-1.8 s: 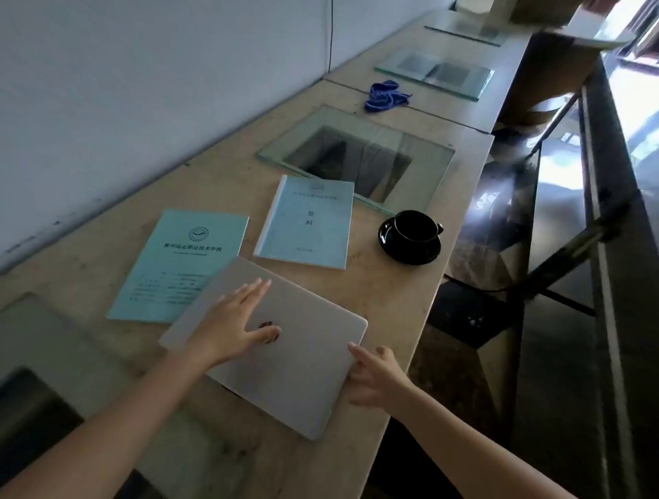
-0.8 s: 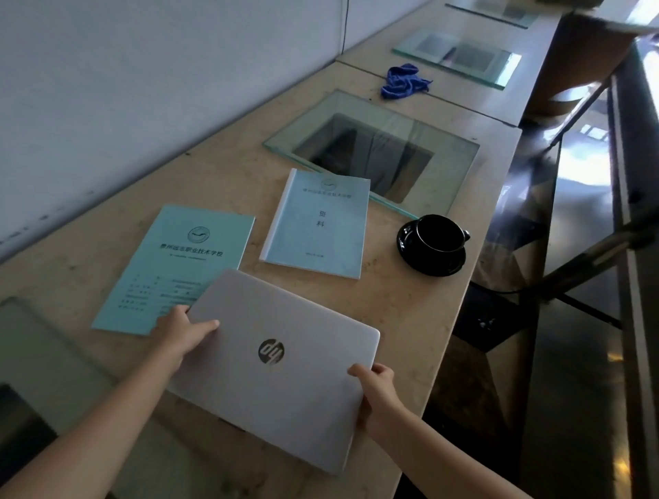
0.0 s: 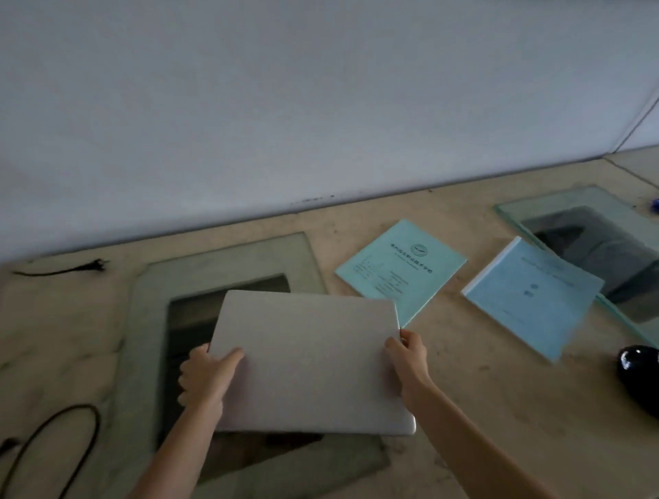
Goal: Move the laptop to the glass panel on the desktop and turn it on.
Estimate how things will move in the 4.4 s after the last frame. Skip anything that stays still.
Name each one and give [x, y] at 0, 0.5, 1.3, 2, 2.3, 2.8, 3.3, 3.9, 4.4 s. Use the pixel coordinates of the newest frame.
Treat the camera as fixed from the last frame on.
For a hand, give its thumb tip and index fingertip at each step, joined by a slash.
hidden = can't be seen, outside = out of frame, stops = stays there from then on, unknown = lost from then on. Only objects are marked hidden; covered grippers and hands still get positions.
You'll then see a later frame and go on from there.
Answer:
silver HP laptop: [309, 362] [252, 384] [248, 381] [243, 377] [245, 375] [243, 374] [235, 382] [233, 348] [232, 336]
left hand: [241, 347]/[220, 351] [163, 390]/[142, 396] [162, 389]/[146, 400] [199, 457]/[130, 400] [189, 457]/[128, 402] [172, 467]/[133, 417] [166, 454]/[125, 396] [168, 451]/[130, 371] [167, 455]/[119, 375]
right hand: [386, 343]/[392, 334] [310, 340]/[316, 330] [303, 340]/[312, 325] [235, 445]/[231, 370] [252, 443]/[232, 375] [244, 438]/[222, 390] [214, 349]/[211, 338] [200, 257]/[205, 236] [201, 229]/[207, 231]

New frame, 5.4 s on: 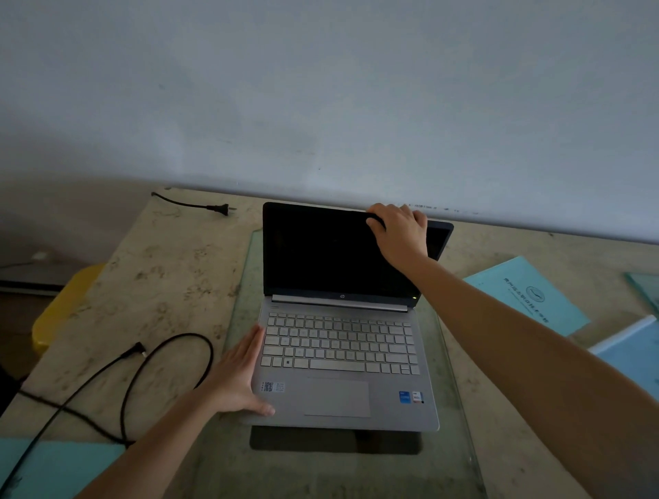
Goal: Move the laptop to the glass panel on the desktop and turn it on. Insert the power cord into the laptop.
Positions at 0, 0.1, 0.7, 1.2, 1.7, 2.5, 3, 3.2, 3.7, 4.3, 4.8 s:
black power cord with adapter and plug: [134, 388] [134, 388] [134, 388] [134, 388] [134, 388] [125, 415] [124, 428] [130, 429] [189, 366] [206, 353] [206, 355]
left hand: [279, 409]/[252, 321] [279, 409]/[250, 322] [276, 404]/[248, 343] [191, 444]/[155, 409] [1, 486]/outside [6, 445]/[28, 432] [237, 392]/[255, 382] [321, 392]/[328, 374] [397, 368]/[388, 320] [405, 385]/[400, 315] [405, 385]/[399, 316]
right hand: [372, 215]/[369, 213] [373, 216]/[369, 214] [376, 278]/[380, 246] [289, 353]/[282, 327] [121, 389]/[120, 361] [117, 349]/[112, 352] [273, 305]/[278, 289] [368, 319]/[354, 307] [459, 331]/[450, 337] [430, 316]/[426, 314] [429, 320]/[424, 317]

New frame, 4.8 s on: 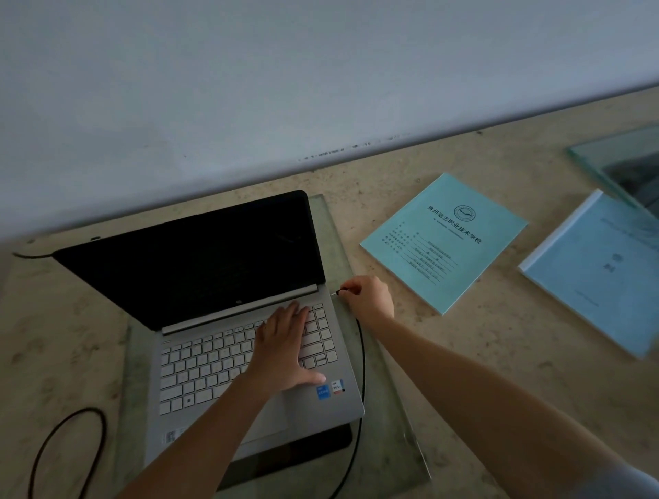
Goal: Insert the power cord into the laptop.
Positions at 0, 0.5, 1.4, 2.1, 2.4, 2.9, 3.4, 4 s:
black power cord with adapter and plug: [68, 442] [69, 444] [72, 442] [72, 440] [75, 434] [80, 426] [79, 428] [77, 432]

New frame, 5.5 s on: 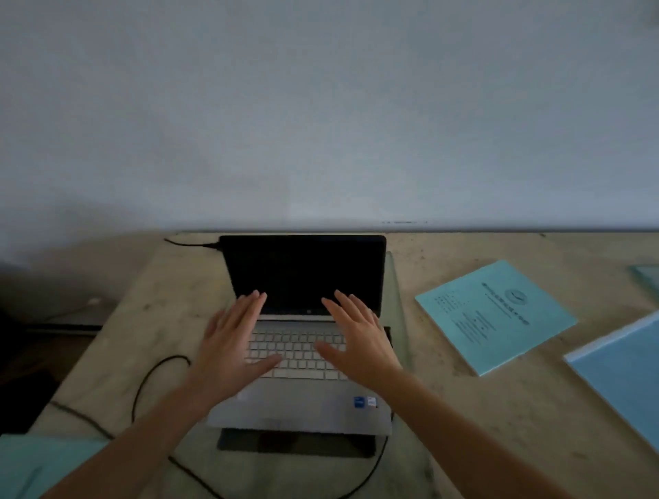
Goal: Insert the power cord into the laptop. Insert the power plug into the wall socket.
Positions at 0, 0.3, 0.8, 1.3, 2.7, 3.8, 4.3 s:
black power cord with adapter and plug: [139, 412] [139, 412] [139, 412] [139, 412] [220, 265] outside outside
left hand: [285, 353]/[258, 290] [143, 398]/[119, 328] outside outside [194, 249]/[196, 246] outside outside
right hand: [313, 339]/[326, 292] [206, 385]/[215, 320] outside outside [152, 313]/[173, 296] [16, 295]/[34, 272] [35, 292]/[52, 274]

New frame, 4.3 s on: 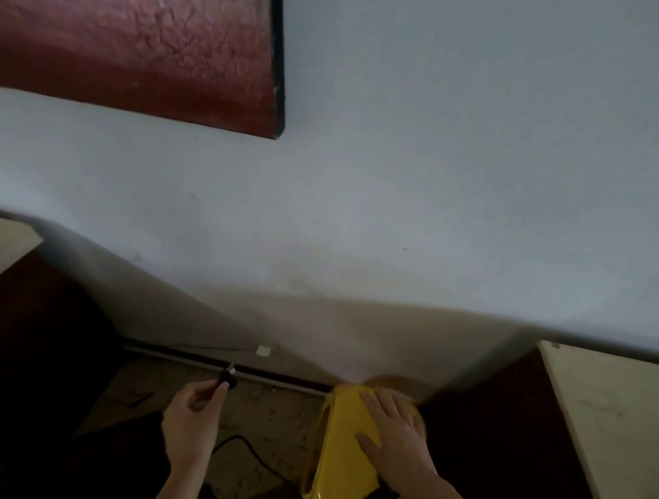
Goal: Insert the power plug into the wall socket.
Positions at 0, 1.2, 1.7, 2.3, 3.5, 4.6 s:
black power cord with adapter and plug: [237, 439] [257, 443] stops
left hand: [223, 387]/[219, 388] [255, 379]/[255, 371] [255, 373]/[254, 365] [255, 372]/[253, 364] [257, 371]/[254, 362] [259, 365]/[254, 358]
right hand: [355, 430]/[361, 384] [320, 354]/[295, 344] [324, 352]/[297, 339] [323, 352]/[296, 339] [325, 352]/[297, 337] [322, 348]/[296, 339]

